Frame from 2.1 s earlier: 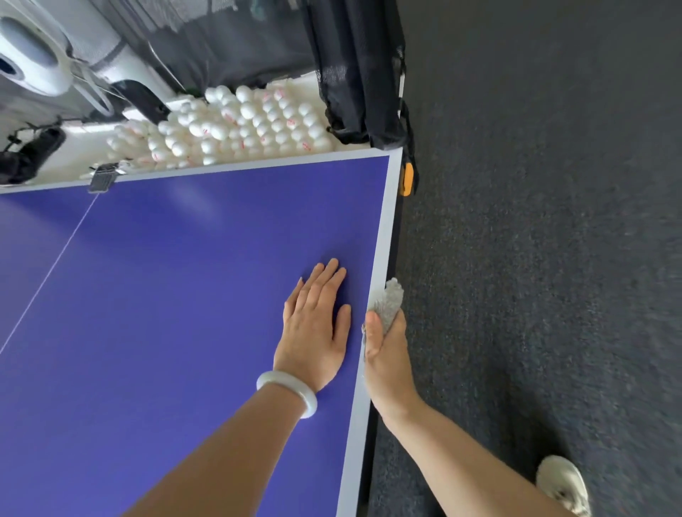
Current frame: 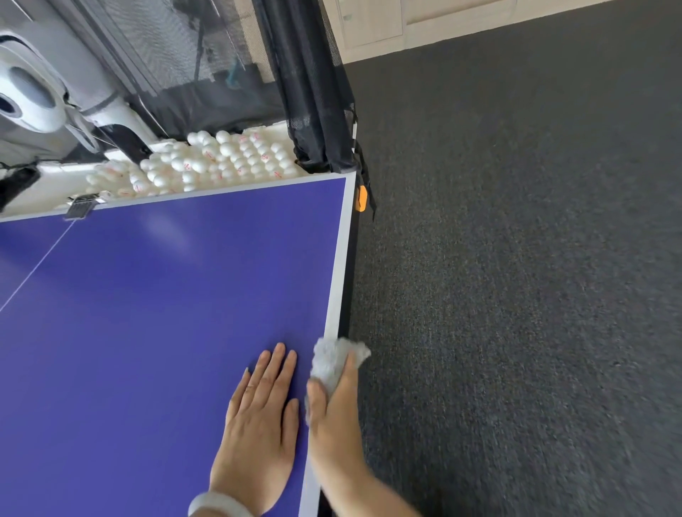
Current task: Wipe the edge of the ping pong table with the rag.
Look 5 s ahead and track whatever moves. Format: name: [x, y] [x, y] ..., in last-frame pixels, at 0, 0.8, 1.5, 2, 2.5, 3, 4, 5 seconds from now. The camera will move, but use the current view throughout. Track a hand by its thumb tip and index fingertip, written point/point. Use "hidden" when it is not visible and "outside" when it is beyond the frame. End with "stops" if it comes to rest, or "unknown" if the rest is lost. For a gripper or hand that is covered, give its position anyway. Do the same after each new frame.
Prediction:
grey rag: [334, 365] [330, 405] [325, 441] [326, 438] [326, 468] outside outside outside
left hand: [290, 398]/[287, 355] [285, 462]/[285, 410] outside/[258, 497] outside/[258, 495] outside/[255, 496] outside/[259, 503] outside outside
right hand: [310, 380]/[342, 344] [314, 415]/[345, 383] [327, 415]/[322, 409] [317, 456]/[342, 418] [311, 492]/[339, 447] outside outside outside

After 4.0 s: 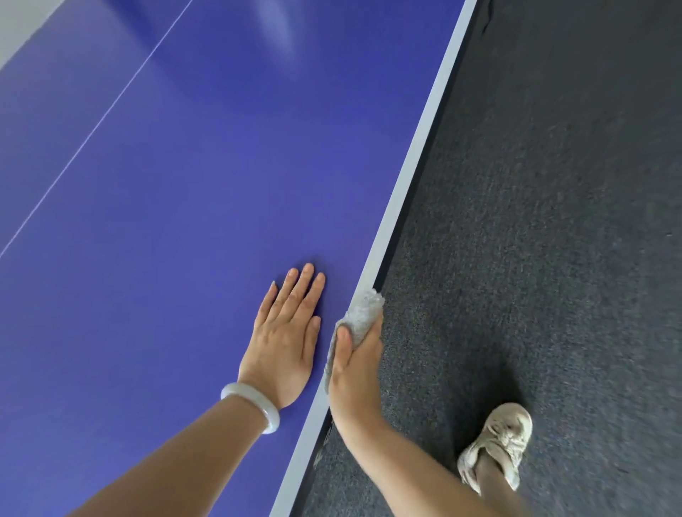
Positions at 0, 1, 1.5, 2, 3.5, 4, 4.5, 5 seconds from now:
grey rag: [358, 320] [361, 320] [391, 239] [326, 412] hidden outside outside [319, 426]
left hand: [313, 314]/[317, 276] [309, 313]/[314, 275] [308, 311]/[317, 275] [308, 311]/[315, 280] outside/[228, 494] outside/[229, 491] outside/[229, 492] [252, 468]/[268, 426]
right hand: [342, 322]/[373, 300] [347, 328]/[373, 309] [378, 239]/[398, 237] [308, 429]/[347, 382] unknown

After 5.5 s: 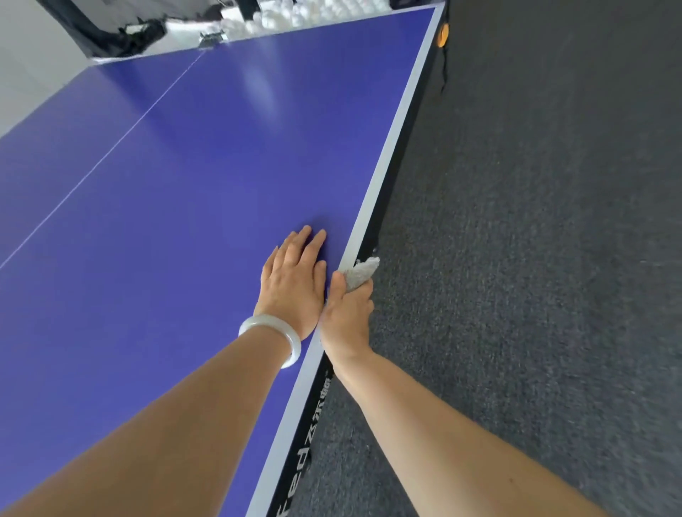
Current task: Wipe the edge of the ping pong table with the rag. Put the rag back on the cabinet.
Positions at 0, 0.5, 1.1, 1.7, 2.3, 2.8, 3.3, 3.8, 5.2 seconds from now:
grey rag: [359, 275] [389, 187] [385, 198] [411, 123] [441, 20] [425, 65] outside outside outside
left hand: [317, 262]/[316, 230] [320, 258]/[319, 233] [355, 136]/[355, 115] [401, 63]/[404, 45] [401, 67]/[403, 39] [400, 72]/[403, 41] outside/[462, 5] outside outside
right hand: [338, 271]/[364, 269] [371, 181]/[388, 194] [368, 186]/[384, 197] [398, 115]/[415, 120] [432, 19]/[440, 36] [411, 66]/[420, 77] outside outside outside

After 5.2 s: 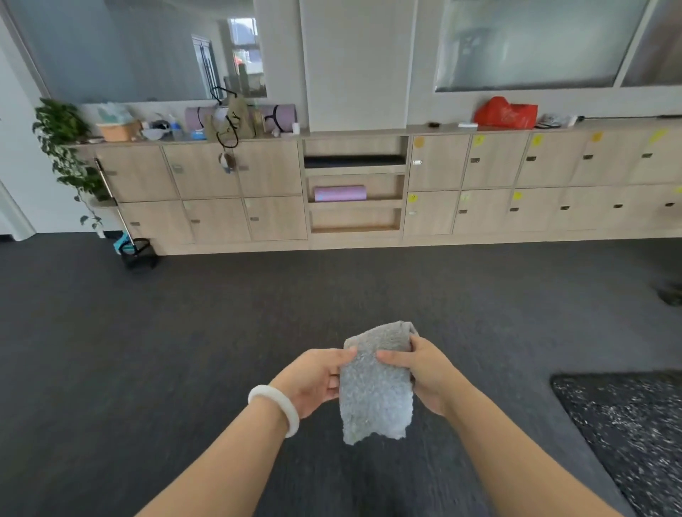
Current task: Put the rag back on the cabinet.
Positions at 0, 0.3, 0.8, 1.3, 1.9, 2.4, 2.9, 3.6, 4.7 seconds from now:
grey rag: [376, 384] [380, 278] [359, 214] [350, 167] [349, 146] [334, 133] [327, 123] [323, 133] [323, 134]
left hand: [358, 350]/[367, 361] [364, 257]/[369, 259] [341, 205]/[347, 206] [337, 163]/[335, 161] [339, 140]/[341, 137] [329, 131]/[329, 128] [321, 117]/[320, 117] [317, 126]/[313, 125] [321, 134]/[321, 129]
right hand: [375, 357]/[376, 343] [402, 267]/[406, 260] [366, 199]/[369, 200] [361, 160]/[363, 161] [357, 145]/[356, 140] [339, 130]/[340, 128] [332, 117]/[333, 118] [330, 128]/[332, 127] [330, 134]/[329, 131]

